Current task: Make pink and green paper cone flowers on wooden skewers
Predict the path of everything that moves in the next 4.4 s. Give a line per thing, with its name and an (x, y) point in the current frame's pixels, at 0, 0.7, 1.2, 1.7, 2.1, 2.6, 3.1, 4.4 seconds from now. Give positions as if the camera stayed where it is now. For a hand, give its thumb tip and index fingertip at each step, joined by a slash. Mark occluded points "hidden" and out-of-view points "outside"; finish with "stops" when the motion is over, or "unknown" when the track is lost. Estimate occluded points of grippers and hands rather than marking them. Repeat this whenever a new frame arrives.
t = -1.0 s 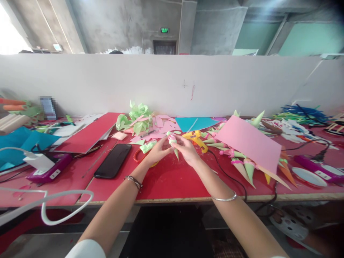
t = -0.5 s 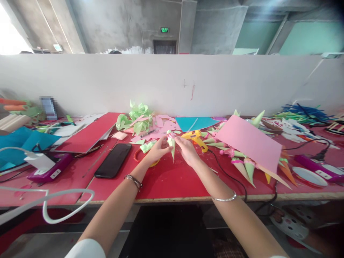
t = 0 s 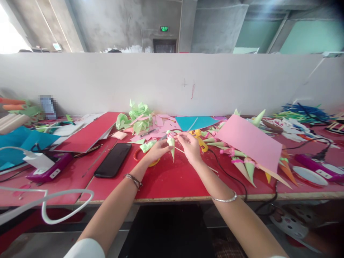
green paper cone flower: (171, 145) (172, 145) (172, 145) (171, 144) (172, 144) (171, 147) (173, 155) (165, 155)
crumpled light green paper strip: (147, 146) (146, 146) (147, 146) (146, 146) (146, 146) (145, 139) (154, 141) (157, 141)
left hand: (173, 147)/(176, 141) (173, 146)/(177, 140) (174, 148)/(178, 141) (173, 147)/(177, 140) (171, 149)/(177, 140) (151, 140)/(149, 134) (154, 146)/(155, 137) (162, 143)/(160, 137)
right hand: (178, 136)/(178, 135) (174, 140)/(173, 139) (175, 139)/(175, 138) (175, 138)/(175, 137) (172, 141)/(174, 133) (171, 145)/(174, 142) (169, 148)/(174, 148) (177, 136)/(175, 136)

